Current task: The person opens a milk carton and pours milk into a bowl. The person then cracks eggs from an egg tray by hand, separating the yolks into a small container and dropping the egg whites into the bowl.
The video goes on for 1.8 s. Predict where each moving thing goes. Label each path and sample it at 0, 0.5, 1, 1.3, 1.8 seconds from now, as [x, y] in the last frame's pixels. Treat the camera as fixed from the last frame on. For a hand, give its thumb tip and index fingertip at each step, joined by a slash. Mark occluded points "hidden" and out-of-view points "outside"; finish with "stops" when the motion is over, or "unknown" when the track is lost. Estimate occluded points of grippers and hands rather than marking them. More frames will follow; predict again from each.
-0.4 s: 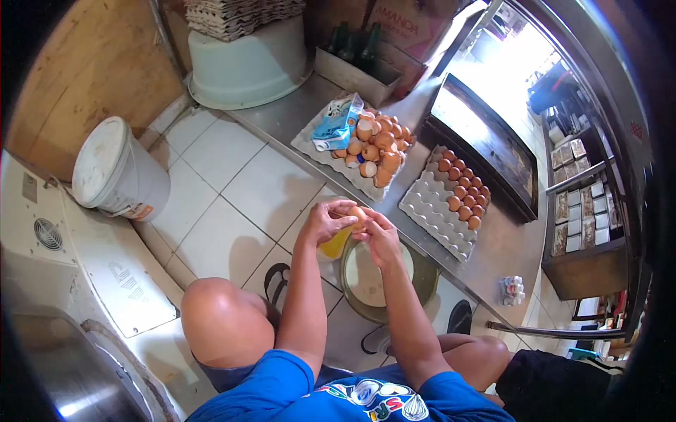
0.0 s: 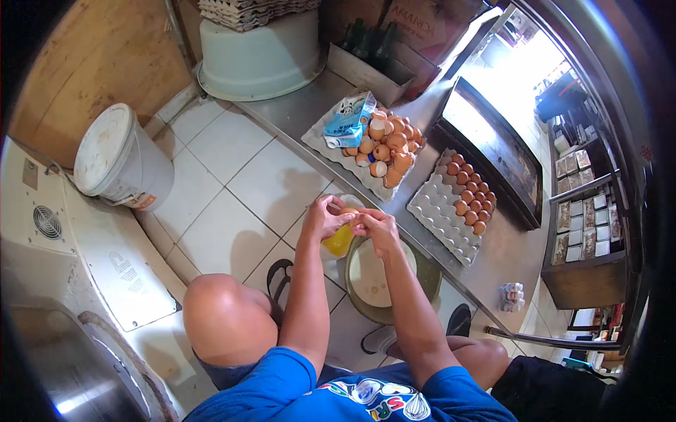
cracked brown egg: [352, 215] [355, 219] [363, 214] [371, 220] [390, 254]
left hand: [348, 217]/[342, 210] [347, 213]/[341, 208] [337, 212]/[328, 205] [340, 217]/[330, 210] [337, 223]/[329, 214]
right hand: [362, 216]/[359, 211] [367, 220]/[360, 213] [373, 219]/[366, 208] [382, 226]/[374, 213] [390, 253]/[390, 249]

